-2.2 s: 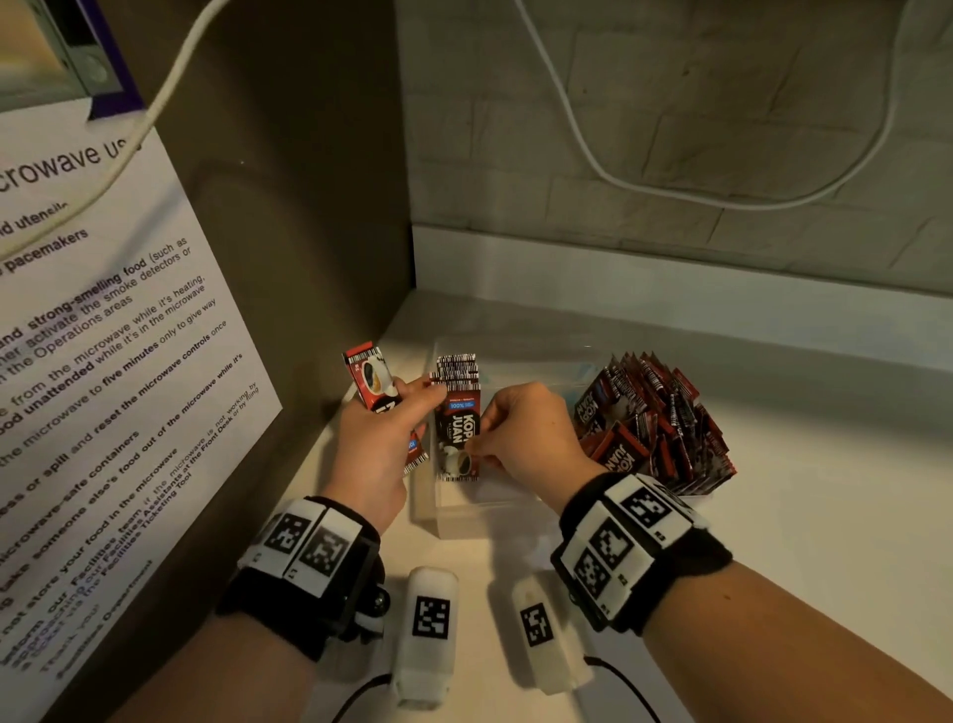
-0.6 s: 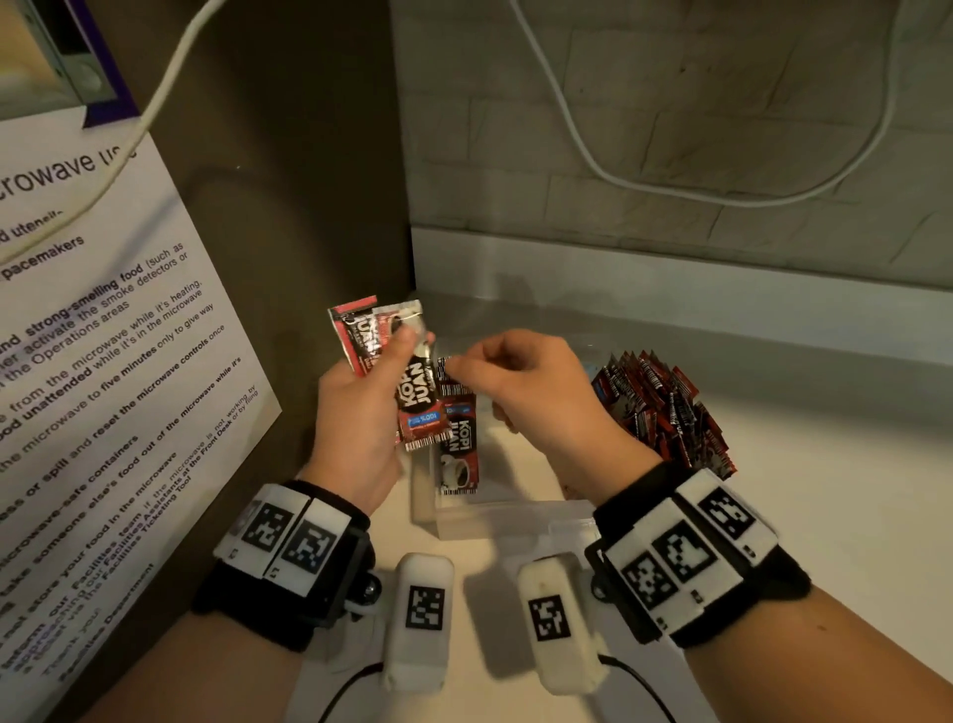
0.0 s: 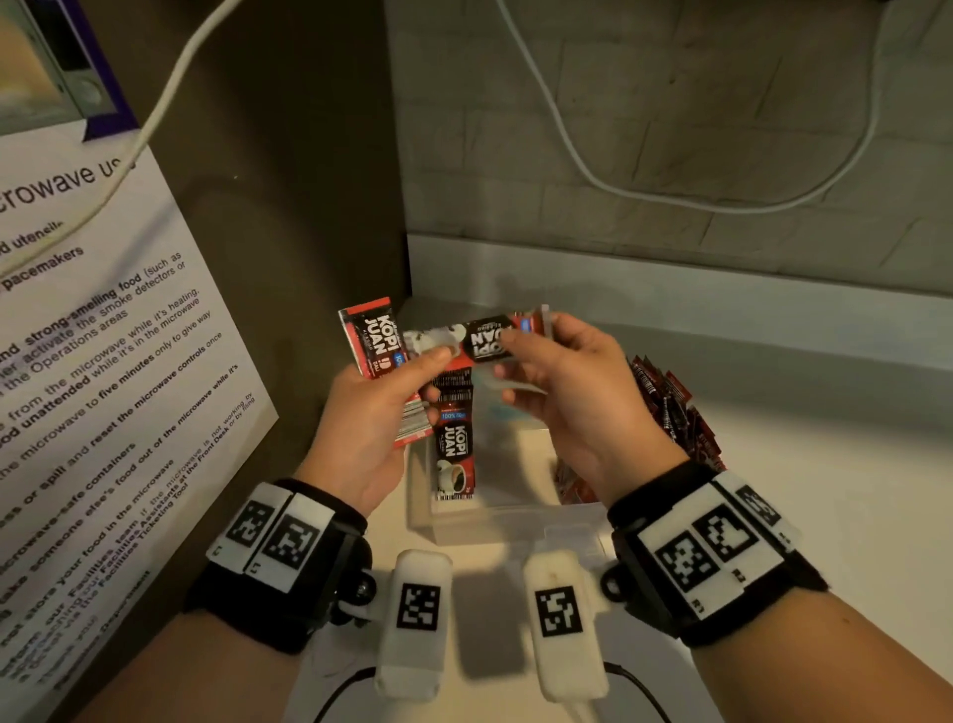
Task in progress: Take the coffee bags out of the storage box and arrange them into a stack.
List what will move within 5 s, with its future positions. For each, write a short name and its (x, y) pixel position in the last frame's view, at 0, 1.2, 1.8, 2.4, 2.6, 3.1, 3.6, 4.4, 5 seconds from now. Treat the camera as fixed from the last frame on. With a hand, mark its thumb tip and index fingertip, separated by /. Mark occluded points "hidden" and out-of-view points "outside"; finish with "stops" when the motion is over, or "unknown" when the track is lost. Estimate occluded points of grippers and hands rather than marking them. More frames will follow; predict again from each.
red and black Kopi Juan coffee sachet: (482, 338) (454, 446) (450, 433) (455, 438) (454, 437) (453, 448) (453, 448) hidden hidden
red and black Kopi Juan coffee sachet: (383, 362) (405, 408) (404, 401) (402, 403) (396, 401) (367, 363) (452, 372) (455, 438) (450, 436)
left hand: (453, 355)/(445, 347) (450, 438)/(447, 402) (434, 436)/(434, 413) (441, 442)/(430, 409) (445, 429)/(426, 390) (346, 335)/(382, 349) (418, 356)/(412, 314) (471, 442)/(466, 406) (448, 455)/(460, 407)
right hand: (498, 339)/(509, 330) (447, 494)/(473, 443) (445, 454)/(457, 445) (442, 475)/(472, 457) (444, 476)/(481, 445) (394, 408)/(414, 378) (498, 357)/(493, 362) (464, 463)/(479, 454) (436, 483)/(451, 442)

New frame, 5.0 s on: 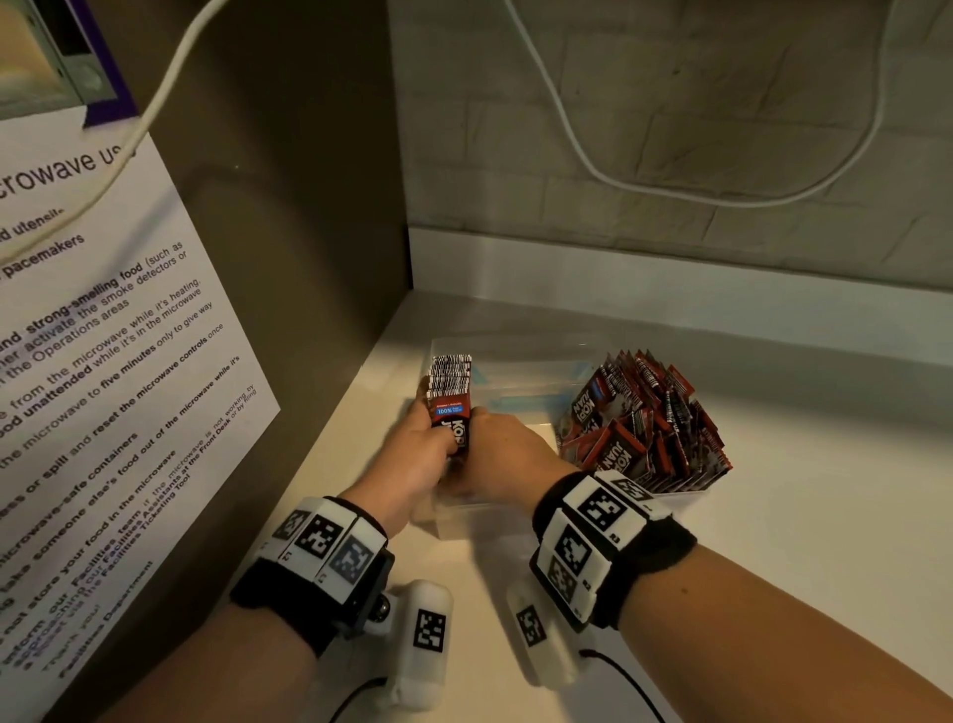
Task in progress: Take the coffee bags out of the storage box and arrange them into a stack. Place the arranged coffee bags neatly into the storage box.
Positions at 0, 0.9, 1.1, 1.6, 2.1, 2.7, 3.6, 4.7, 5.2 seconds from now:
bunch of red coffee sachets: hidden hidden hidden hidden (594, 417) (570, 424) (545, 371) (506, 387) (510, 393)
left hand: (449, 448)/(461, 401) (499, 374)/(448, 262) (626, 467)/(581, 357) (610, 464)/(601, 395) (607, 414)/(618, 398) (596, 422)/(596, 400) (580, 354)/(577, 340) (532, 342)/(506, 312) (510, 363)/(553, 354)
right hand: (438, 476)/(452, 435) (533, 353)/(562, 324) (625, 345)/(642, 318) (604, 396)/(621, 340) (587, 414)/(607, 346) (613, 427)/(615, 345) (595, 377)/(611, 316) (499, 461)/(494, 433) (510, 383)/(517, 385)

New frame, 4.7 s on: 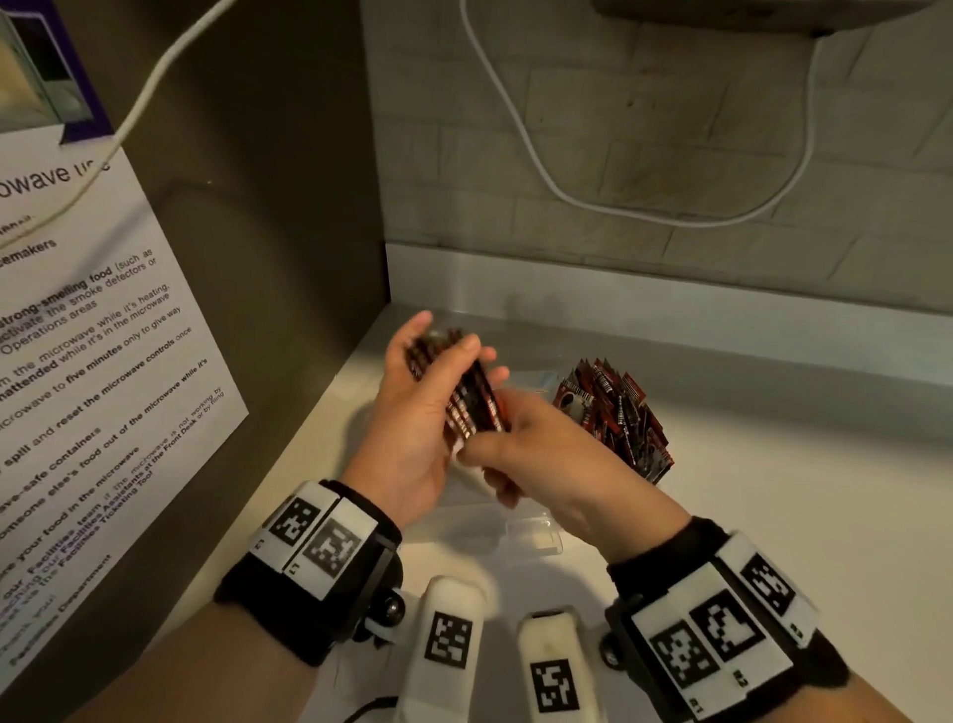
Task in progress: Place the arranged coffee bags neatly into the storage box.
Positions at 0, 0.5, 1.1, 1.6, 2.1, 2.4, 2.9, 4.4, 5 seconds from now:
bunch of red coffee sachets: (459, 388) (463, 394) (425, 378) (401, 367) (302, 388) (348, 420) (380, 415) (358, 380) (343, 441)
red and black Kopi Juan coffee sachet: hidden (488, 396) (505, 406) (490, 355) (444, 428) (412, 447) (423, 438) (396, 462) (396, 462)
red and black Kopi Juan coffee sachet: hidden hidden hidden hidden hidden hidden hidden (389, 392) (436, 446)
left hand: (480, 345)/(462, 319) (464, 367)/(506, 359) (476, 353)/(485, 345) (462, 361)/(447, 326) (329, 347)/(331, 346) (375, 378)/(382, 375) (407, 377)/(420, 369) (417, 363)/(422, 355) (397, 435)/(387, 418)
right hand: (452, 458)/(447, 432) (461, 383)/(470, 387) (507, 400)/(505, 389) (492, 389)/(503, 368) (454, 445)/(458, 433) (433, 462)/(439, 454) (413, 458)/(429, 435) (386, 424)/(408, 405) (420, 489)/(431, 460)

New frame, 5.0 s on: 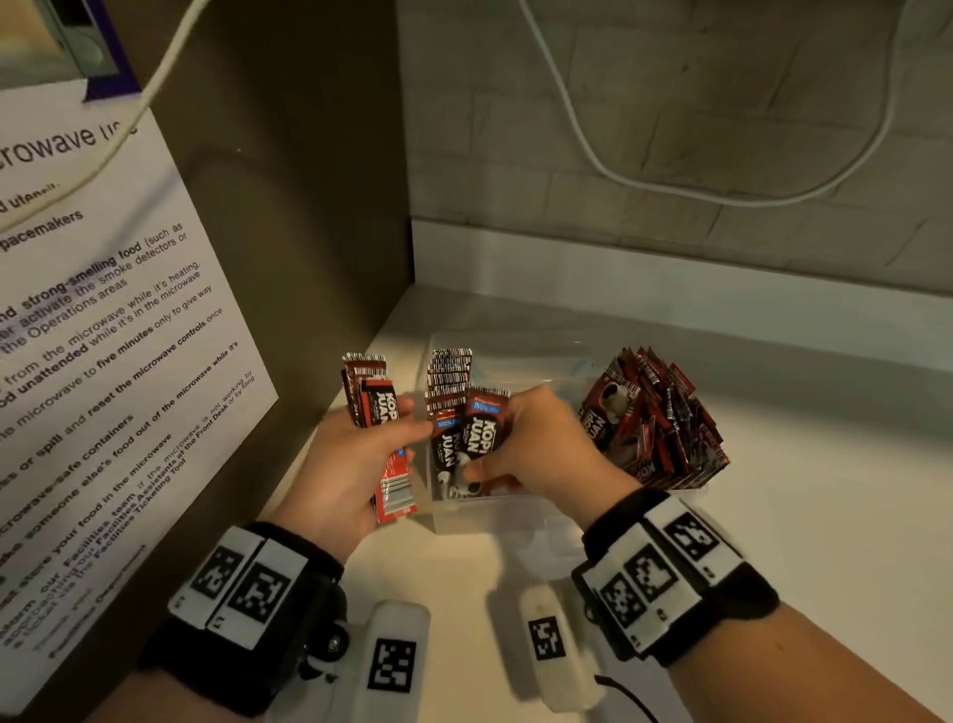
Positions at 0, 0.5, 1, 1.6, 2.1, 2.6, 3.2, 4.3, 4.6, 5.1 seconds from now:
bunch of red coffee sachets: (377, 429) (391, 428) (396, 429) (357, 407) (408, 372) (419, 363) (369, 391) (402, 412) (367, 411) (390, 345)
red and black Kopi Juan coffee sachet: (479, 440) (451, 446) (451, 437) (456, 444) (455, 456) (455, 456) (455, 456) hidden hidden hidden
red and black Kopi Juan coffee sachet: (389, 447) (401, 450) (406, 446) (369, 419) (460, 392) (508, 391) (482, 426) (449, 444) (454, 447) (453, 455)
left hand: (432, 424)/(423, 406) (439, 434)/(431, 414) (447, 424)/(437, 401) (360, 354)/(389, 372) (449, 330)/(457, 337) (483, 347)/(463, 337) (428, 372)/(408, 369) (433, 429)/(433, 428) (395, 372)/(406, 394) (434, 321)/(450, 316)
right hand: (456, 481)/(466, 450) (449, 483)/(453, 442) (443, 483)/(459, 427) (442, 466)/(477, 400) (461, 408)/(467, 395) (483, 386)/(460, 383) (463, 447)/(475, 425) (436, 490)/(433, 462) (443, 490)/(465, 453) (432, 408)/(454, 392)

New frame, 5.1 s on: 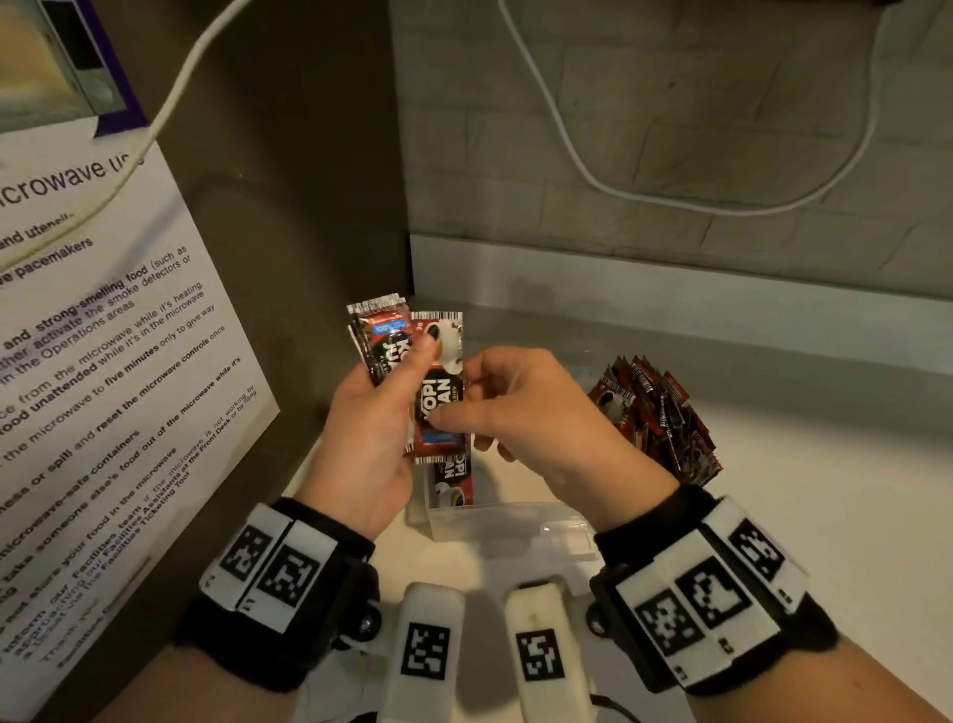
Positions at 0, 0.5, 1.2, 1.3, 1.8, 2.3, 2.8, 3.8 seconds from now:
bunch of red coffee sachets: (387, 358) (352, 352) (354, 393) (371, 410) (387, 412) (359, 396) (409, 373) (385, 432)
red and black Kopi Juan coffee sachet: (438, 388) (518, 351) (481, 451) (460, 467) (444, 464) (451, 466) (450, 472) hidden
red and black Kopi Juan coffee sachet: hidden hidden hidden hidden hidden hidden (452, 384) (450, 463)
left hand: (430, 334)/(445, 329) (402, 327)/(393, 335) (399, 358)/(396, 371) (422, 386)/(415, 394) (431, 452)/(419, 414) (404, 368)/(403, 382) (458, 355)/(466, 347) (437, 454)/(409, 434)
right hand: (429, 419)/(449, 402) (531, 353)/(536, 343) (479, 467)/(483, 450) (468, 491)/(477, 479) (437, 492)/(446, 456) (443, 502)/(462, 454) (450, 384)/(462, 376) (449, 498)/(474, 446)

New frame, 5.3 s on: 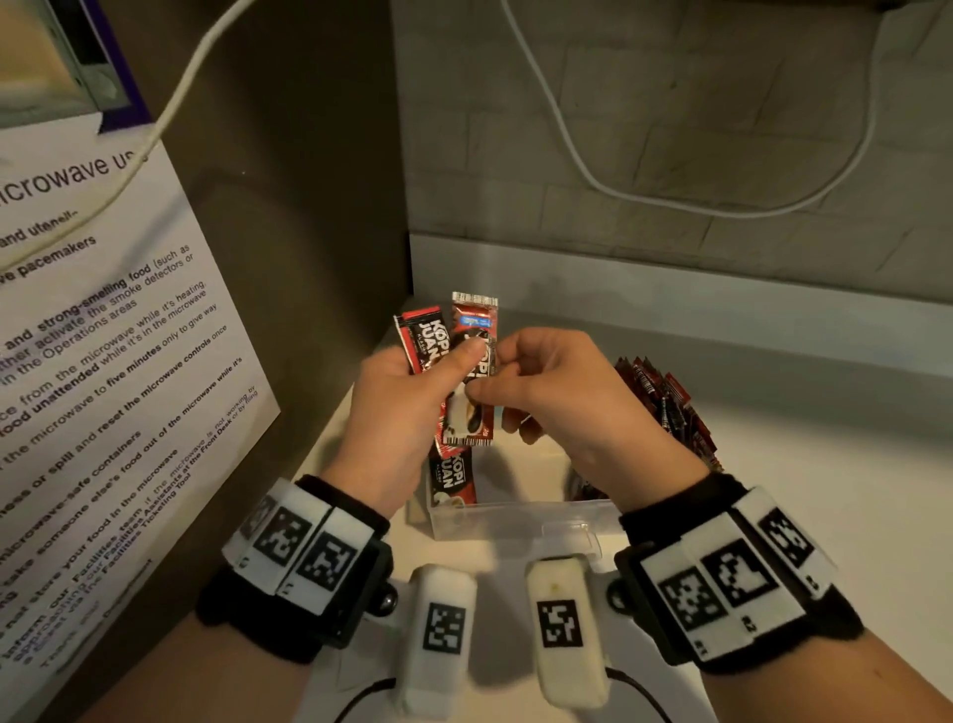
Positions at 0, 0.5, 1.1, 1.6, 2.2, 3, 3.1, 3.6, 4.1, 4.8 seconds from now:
red and black Kopi Juan coffee sachet: (472, 370) (517, 381) (488, 399) (495, 399) (490, 405) (490, 405) (490, 405) hidden hidden hidden
red and black Kopi Juan coffee sachet: (429, 362) (378, 385) (390, 397) (397, 398) (400, 375) (506, 351) (517, 355) (498, 407) stops
left hand: (476, 339)/(482, 335) (398, 344)/(396, 349) (394, 361)/(404, 361) (404, 367)/(415, 364) (400, 356)/(413, 345) (496, 329)/(491, 309) (496, 319)/(491, 294) (416, 351)/(461, 374) (427, 360)/(479, 384) (428, 350)/(452, 362)
right hand: (467, 389)/(481, 382) (523, 397)/(515, 388) (509, 403)/(504, 401) (505, 397)/(517, 407) (499, 341)/(522, 373) (514, 378)/(517, 370) (524, 375)/(531, 379) (520, 425)/(510, 422) (516, 422)/(512, 415) (512, 386)/(531, 380)

